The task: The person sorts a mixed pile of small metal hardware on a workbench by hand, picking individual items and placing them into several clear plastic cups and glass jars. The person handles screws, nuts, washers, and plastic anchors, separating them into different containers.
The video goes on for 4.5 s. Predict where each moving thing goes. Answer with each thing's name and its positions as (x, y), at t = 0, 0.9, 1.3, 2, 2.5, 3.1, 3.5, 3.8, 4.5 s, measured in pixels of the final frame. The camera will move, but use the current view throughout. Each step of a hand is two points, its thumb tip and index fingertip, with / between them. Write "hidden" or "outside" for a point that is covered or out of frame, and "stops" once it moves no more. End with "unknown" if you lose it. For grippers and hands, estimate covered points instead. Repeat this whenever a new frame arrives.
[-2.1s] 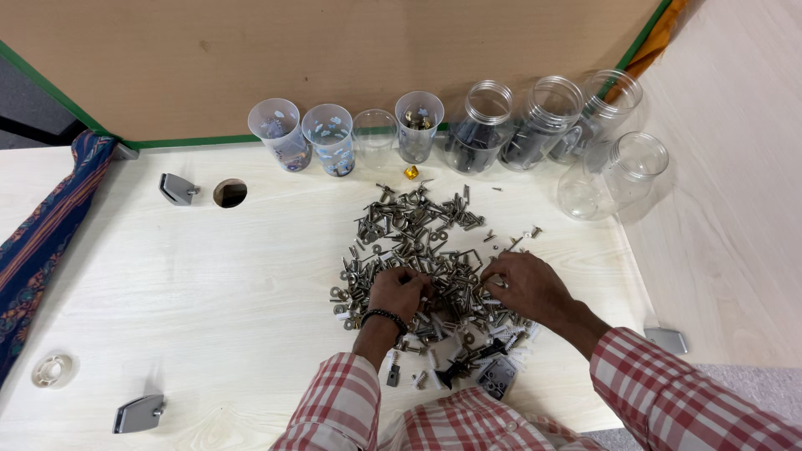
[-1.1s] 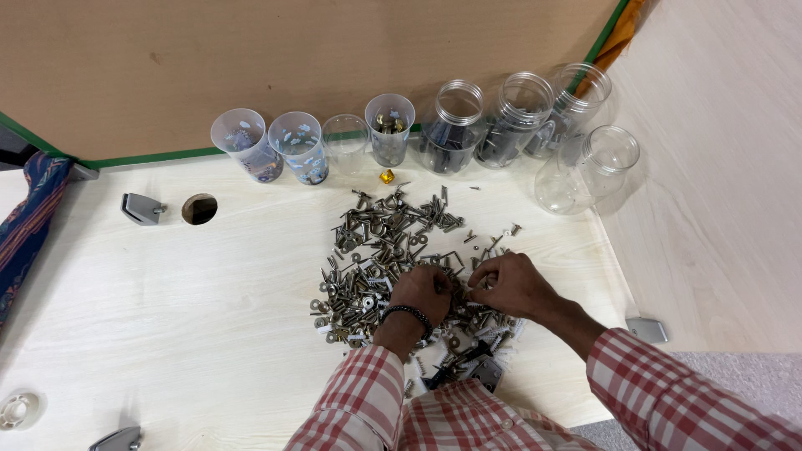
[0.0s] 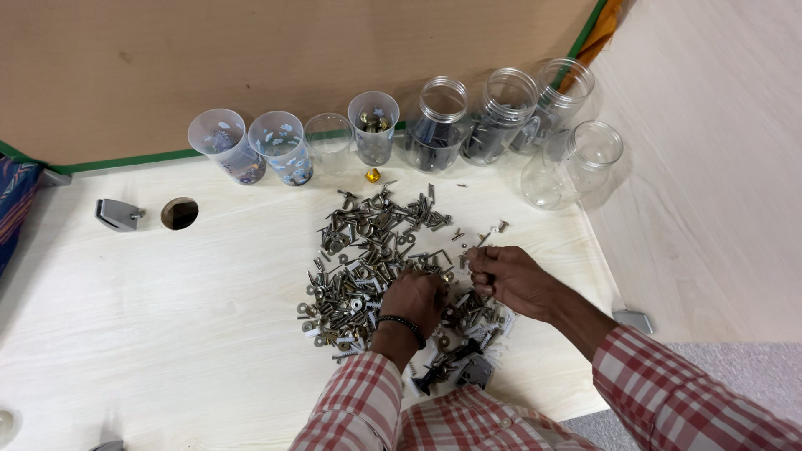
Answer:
handful of brass fittings: hidden hidden hidden (443, 247) (440, 235) (402, 129) (386, 122) (380, 126) (380, 126)
left hand: (440, 298)/(436, 293) (416, 244)/(436, 259) (436, 243)/(438, 262) (414, 221)/(422, 208) (415, 207)/(429, 187) (371, 181)/(376, 175) (372, 175)/(377, 168) (367, 178)/(372, 175) (341, 321)/(332, 292)
right hand: (468, 252)/(466, 262) (490, 245)/(490, 242) (481, 233)/(487, 234) (457, 231)/(445, 228) (440, 220)/(427, 211) (425, 85)/(387, 101) (433, 71)/(385, 109) (441, 81)/(394, 111) (450, 238)/(433, 242)

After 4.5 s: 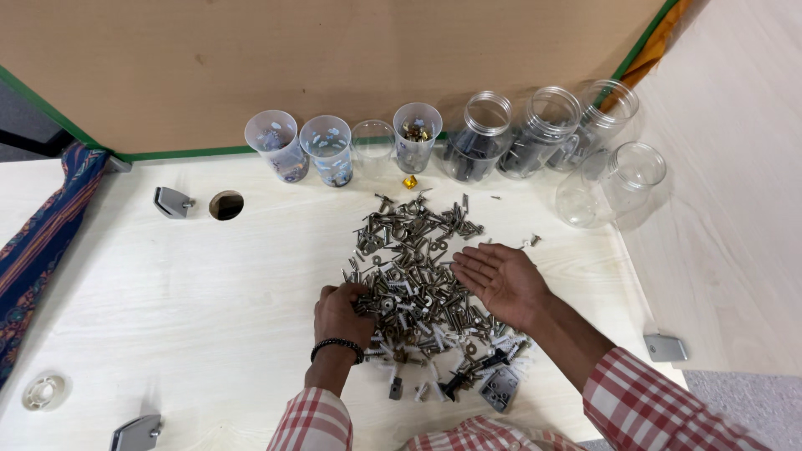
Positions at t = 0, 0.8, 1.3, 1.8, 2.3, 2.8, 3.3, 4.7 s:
small gray metal bracket: (396, 388) (396, 388) (396, 388) (396, 388) (396, 388) (396, 388) hidden (467, 274)
left hand: (371, 320)/(364, 291) (363, 335)/(370, 315) (353, 356)/(354, 327) (355, 361)/(357, 343) (347, 352)/(354, 336) (389, 383)/(376, 363) (406, 402)/(400, 380) (463, 273)/(459, 266)
right hand: (484, 247)/(466, 250) (430, 338)/(427, 324) (441, 331)/(442, 323) (435, 350)/(423, 338) (455, 332)/(445, 328) (474, 353)/(468, 344) (495, 361)/(489, 358) (478, 281)/(474, 272)

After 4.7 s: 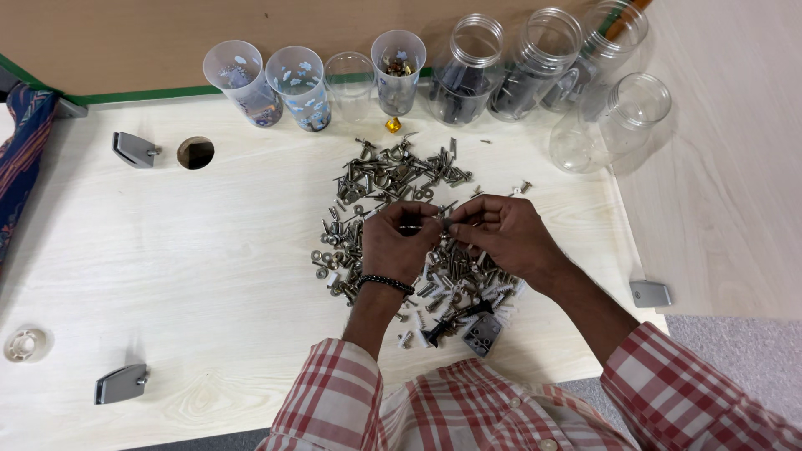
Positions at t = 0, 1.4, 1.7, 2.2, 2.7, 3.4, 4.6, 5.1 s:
small gray metal bracket: (446, 224) (480, 114) (603, 35) hidden hidden hidden hidden hidden
square gray mounting plate: (481, 333) (481, 333) hidden hidden hidden (478, 325) (488, 289) (522, 175)
left hand: (439, 222)/(435, 215) (464, 129)/(463, 111) (507, 133)/(506, 120) (532, 141)/(532, 132) (466, 237)/(461, 224) (454, 314)/(455, 304) (490, 282)/(480, 267) (517, 155)/(517, 160)
right hand: (454, 230)/(451, 221) (479, 111)/(476, 109) (596, 42)/(595, 42) outside (515, 197)/(511, 193) (508, 323)/(504, 307) (503, 276)/(504, 289) (559, 154)/(546, 162)

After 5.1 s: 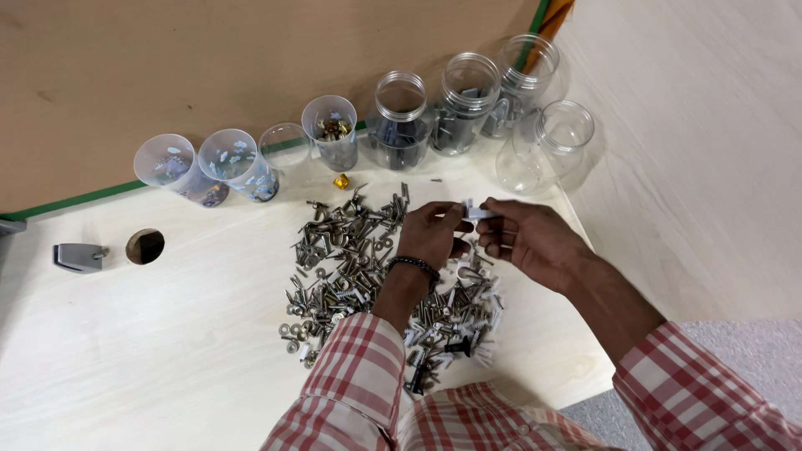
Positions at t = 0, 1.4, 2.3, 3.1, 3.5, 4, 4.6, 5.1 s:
black plastic foot with bolt: (459, 347) (459, 347) hidden hidden (460, 348) (453, 336) (452, 299) (459, 197)
black plastic foot with bolt: (417, 377) hidden hidden hidden hidden hidden (428, 327) (437, 273)
left hand: (459, 207)/(463, 209) (420, 225)/(418, 230) (418, 324)/(412, 299) (418, 339)/(426, 303) (429, 352)/(418, 340) (422, 378)/(412, 357) (436, 353)/(405, 347) (433, 251)/(436, 252)
right hand: (496, 202)/(486, 211) (483, 140)/(480, 129) (491, 254)/(484, 250) (473, 309)/(471, 293) (469, 368)/(461, 346) (450, 360)/(455, 345) (449, 308)/(449, 308) (458, 212)/(454, 210)

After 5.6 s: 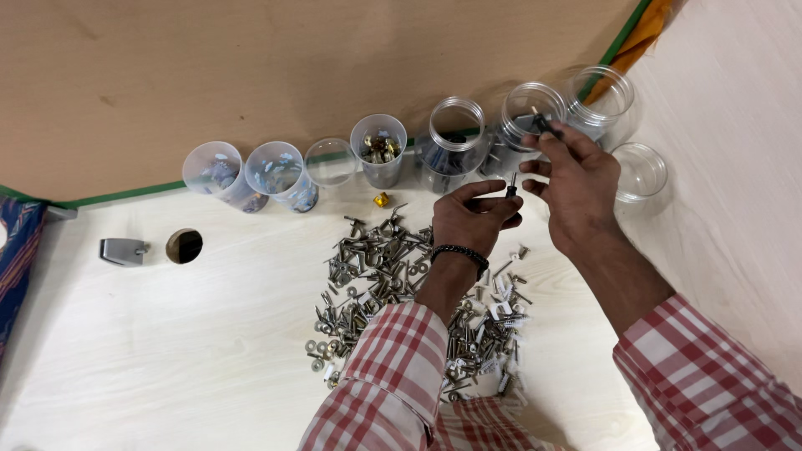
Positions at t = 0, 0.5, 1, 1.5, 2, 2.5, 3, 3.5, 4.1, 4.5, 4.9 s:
black plastic foot with bolt: (511, 189) (526, 145) hidden hidden hidden hidden hidden hidden hidden hidden hidden
white plastic clip: hidden hidden hidden hidden (506, 312) (502, 340) (508, 329) (497, 324) (497, 324) hidden hidden
small white plastic cap: hidden hidden hidden hidden hidden hidden hidden hidden hidden (458, 337) (361, 266)
small white plastic cap: hidden hidden hidden hidden hidden hidden hidden hidden hidden (465, 327) (401, 269)
left hand: (515, 206)/(505, 189) (535, 164)/(519, 149) (557, 130)/(540, 118) (497, 262)/(480, 243) (452, 372)/(443, 326) (455, 386)/(454, 339) (442, 369)/(448, 359) (493, 372)/(497, 340) (471, 346)/(466, 341) (464, 350)/(458, 340) (358, 271)/(357, 259)
right hand: (542, 138)/(538, 128) (563, 167)/(558, 155) (563, 192)/(554, 182) (526, 242)/(518, 234) (522, 319)/(517, 303) (506, 359)/(500, 327) (516, 341)/(516, 328) (505, 383)/(520, 355) (497, 354)/(496, 343) (468, 331)/(468, 322) (403, 274)/(400, 265)

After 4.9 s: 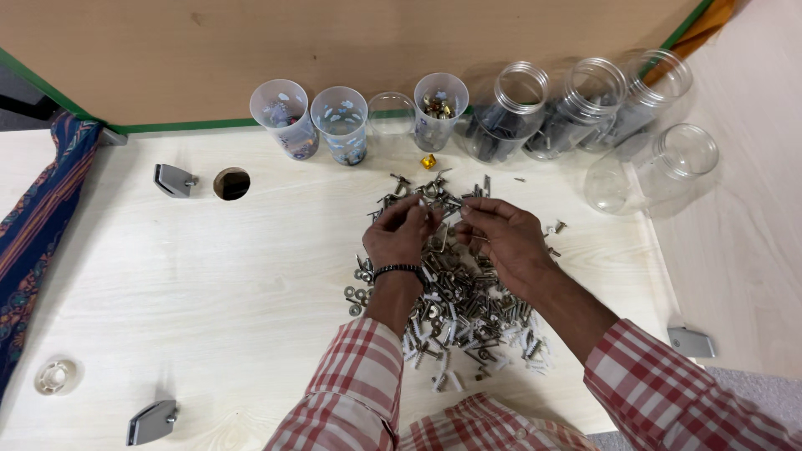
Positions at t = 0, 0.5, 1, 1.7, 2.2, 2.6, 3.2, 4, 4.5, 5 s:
small white plastic cap: (424, 203) (383, 98) hidden hidden hidden hidden hidden hidden hidden hidden
small white plastic cap: (465, 209) (416, 129) hidden hidden hidden hidden hidden hidden hidden hidden
small white plastic cap: hidden hidden hidden hidden (450, 258) (449, 239) (408, 161) hidden hidden hidden
small white plastic cap: hidden hidden hidden hidden hidden hidden (383, 152) (381, 94) hidden hidden
left hand: (421, 207)/(420, 196) (383, 99)/(376, 103) (375, 169)/(367, 171) (401, 269)/(413, 259) (421, 289)/(411, 280) (423, 280)/(419, 274) (386, 159)/(385, 160) (382, 92)/(382, 99) (397, 255)/(392, 237) (401, 255)/(398, 248)
right hand: (468, 213)/(463, 207) (418, 131)/(416, 129) (408, 117)/(406, 105) (435, 284)/(428, 266) (450, 270)/(448, 262) (449, 250)/(446, 243) (409, 161)/(415, 156) (427, 158)/(421, 157) (419, 240)/(411, 226) (438, 268)/(431, 256)

